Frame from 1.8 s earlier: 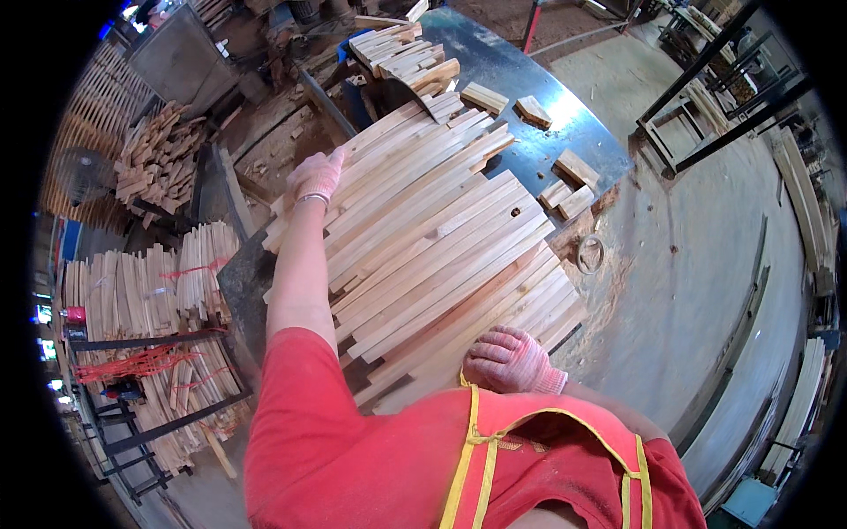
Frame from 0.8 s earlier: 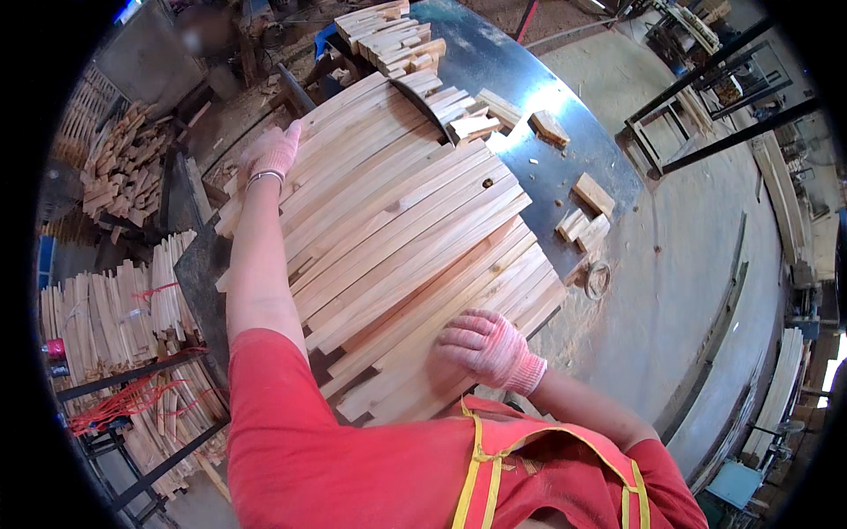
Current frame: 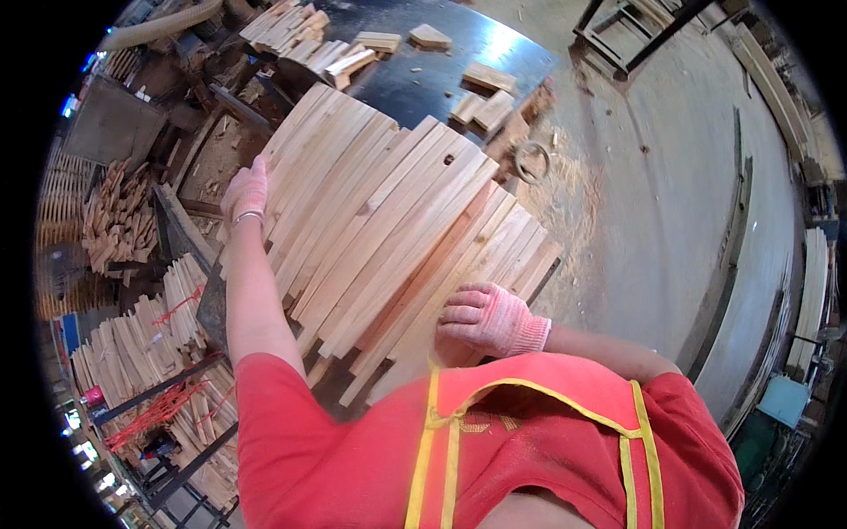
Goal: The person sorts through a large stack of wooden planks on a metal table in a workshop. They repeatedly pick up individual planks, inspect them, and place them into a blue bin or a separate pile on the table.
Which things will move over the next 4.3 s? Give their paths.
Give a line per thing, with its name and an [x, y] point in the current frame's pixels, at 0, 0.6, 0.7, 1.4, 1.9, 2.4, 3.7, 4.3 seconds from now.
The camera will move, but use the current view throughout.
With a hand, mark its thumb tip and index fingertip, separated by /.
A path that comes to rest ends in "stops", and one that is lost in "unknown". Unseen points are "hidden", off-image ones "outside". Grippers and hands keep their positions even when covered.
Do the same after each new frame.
row of long wooden planks: [364, 231] [399, 261] [403, 259] [396, 253] [387, 295] [375, 288] [411, 274] [411, 274]
dark metal sliding saw table: [218, 304] [237, 349] [239, 347] [248, 342] [248, 347] [247, 351] [333, 389] [333, 389]
small bundle of long planks: [394, 241] [394, 241] [394, 241] [394, 241] [394, 241] [394, 241] [440, 252] [438, 258]
left hand: [259, 156]/[248, 176] [271, 194]/[257, 200] [275, 189]/[259, 195] [299, 190]/[278, 196] [275, 240]/[253, 234] [280, 234]/[259, 223] [428, 290]/[397, 247] [422, 276]/[392, 241]
right hand: [465, 343]/[443, 327] [575, 356]/[560, 343] [574, 361]/[559, 351] [625, 242]/[607, 233] [536, 53]/[531, 56] [522, 62]/[514, 68] [551, 334]/[550, 297] [511, 267]/[503, 243]

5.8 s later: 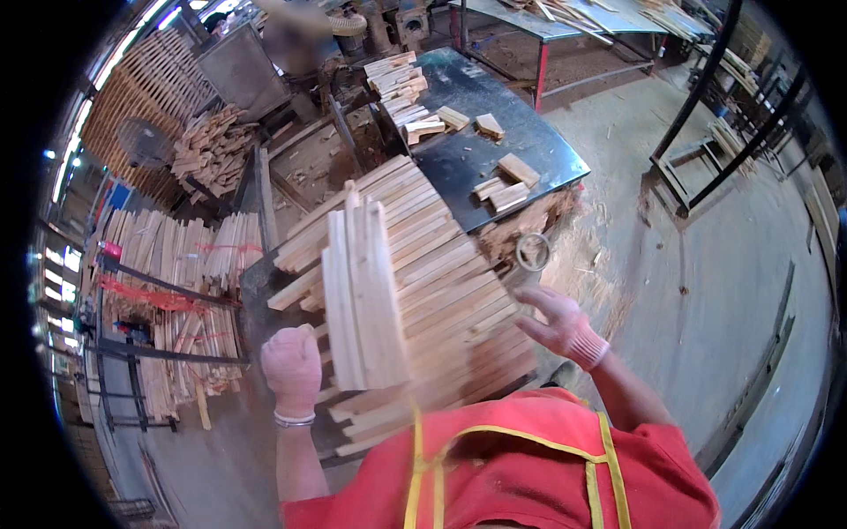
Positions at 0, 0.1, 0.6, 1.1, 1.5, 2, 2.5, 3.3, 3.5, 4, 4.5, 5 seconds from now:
pair of short wood blocks: [502, 193] [502, 193] [510, 194] [500, 183] [508, 182] [479, 141] [461, 101] hidden hidden hidden hidden hidden
flat tan wood block: [519, 171] [519, 171] [519, 171] [519, 171] [510, 168] [483, 130] [461, 92] hidden hidden hidden hidden hidden
angled wood block: [490, 127] [490, 127] [490, 127] [490, 127] [490, 127] [482, 131] [463, 94] hidden hidden hidden hidden hidden
bunch of longer wood offcuts: [393, 75] [393, 75] [393, 75] [393, 75] [393, 75] [393, 75] [393, 75] [393, 75] [393, 75] [390, 73] [393, 56] hidden
short flat wood slat: hidden hidden hidden hidden hidden [392, 60] [392, 60] [392, 60] [392, 60] [386, 62] [395, 49] [419, 33]
left hand: [315, 337]/[313, 328] [352, 337]/[349, 328] [515, 219]/[499, 183] [515, 192]/[497, 189] [523, 193]/[496, 179] [495, 144]/[466, 139] [476, 105]/[452, 100] [438, 51]/[416, 50] [428, 49]/[407, 51] [406, 97]/[401, 111] [389, 88]/[385, 103] [439, 42]/[422, 62]
right hand: [524, 321]/[520, 296] [574, 328]/[570, 318] [664, 334]/[660, 324] [685, 276]/[682, 277] [651, 194]/[647, 196] [615, 125]/[608, 126] [577, 108]/[572, 115] [499, 67]/[489, 73] [465, 43]/[458, 52] [402, 77]/[382, 79] [409, 64]/[397, 66] [441, 49]/[429, 50]

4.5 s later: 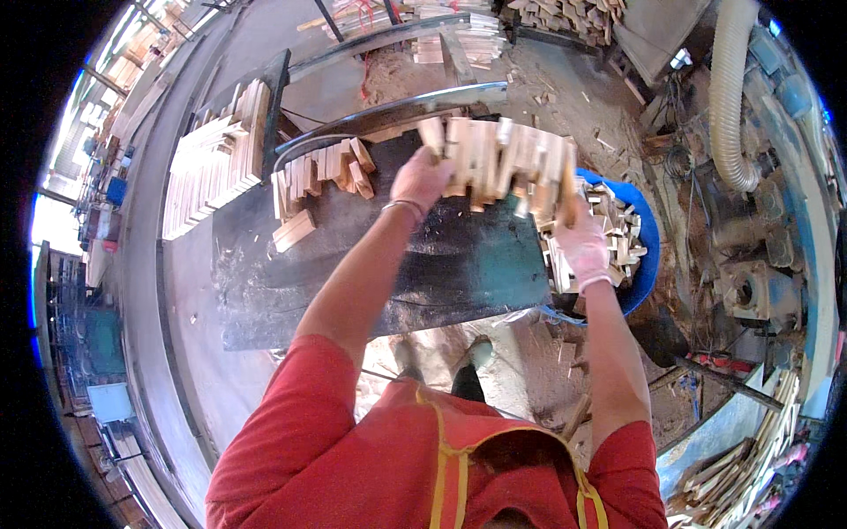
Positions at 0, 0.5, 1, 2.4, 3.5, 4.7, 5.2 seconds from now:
short flat wood slat: [569, 183] [498, 211] [268, 204] hidden hidden hidden hidden
left hand: [453, 161]/[442, 159] [515, 274]/[494, 227] [284, 231]/[280, 230] [463, 305]/[471, 278] [287, 453]/[283, 442] [246, 395]/[252, 395] [323, 380]/[320, 377]
right hand: [559, 220]/[570, 197] [513, 278]/[522, 249] [427, 335]/[435, 299] [498, 393]/[507, 369] [280, 439]/[280, 423] [316, 472]/[331, 467] [328, 473]/[343, 474]

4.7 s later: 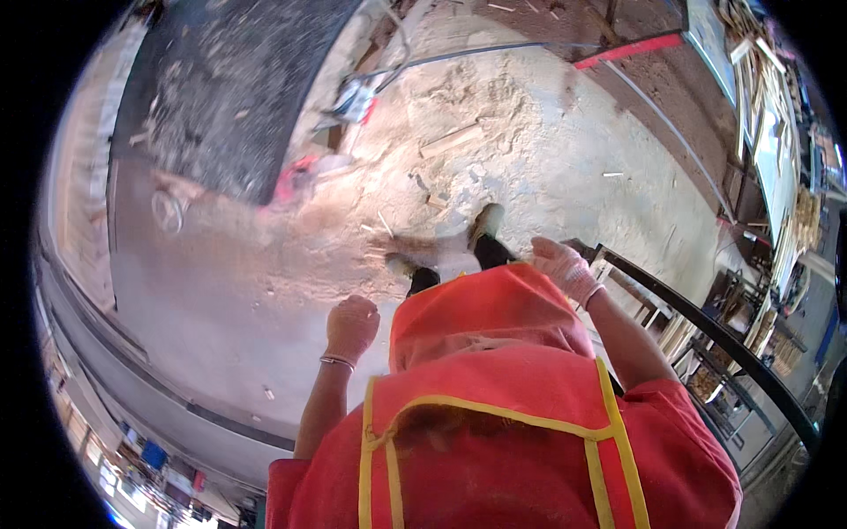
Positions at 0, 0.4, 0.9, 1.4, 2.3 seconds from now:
thin wooden board: [451, 139] [451, 139] [458, 137] [479, 162] [207, 168]
left hand: [370, 315]/[375, 307] [404, 204]/[398, 208] [427, 160]/[427, 142] [458, 179]/[466, 178] [240, 303]/[232, 272]
right hand: [533, 263]/[533, 243] [529, 274]/[536, 261] [544, 290]/[554, 276] [512, 264]/[512, 252] [237, 251]/[239, 240]

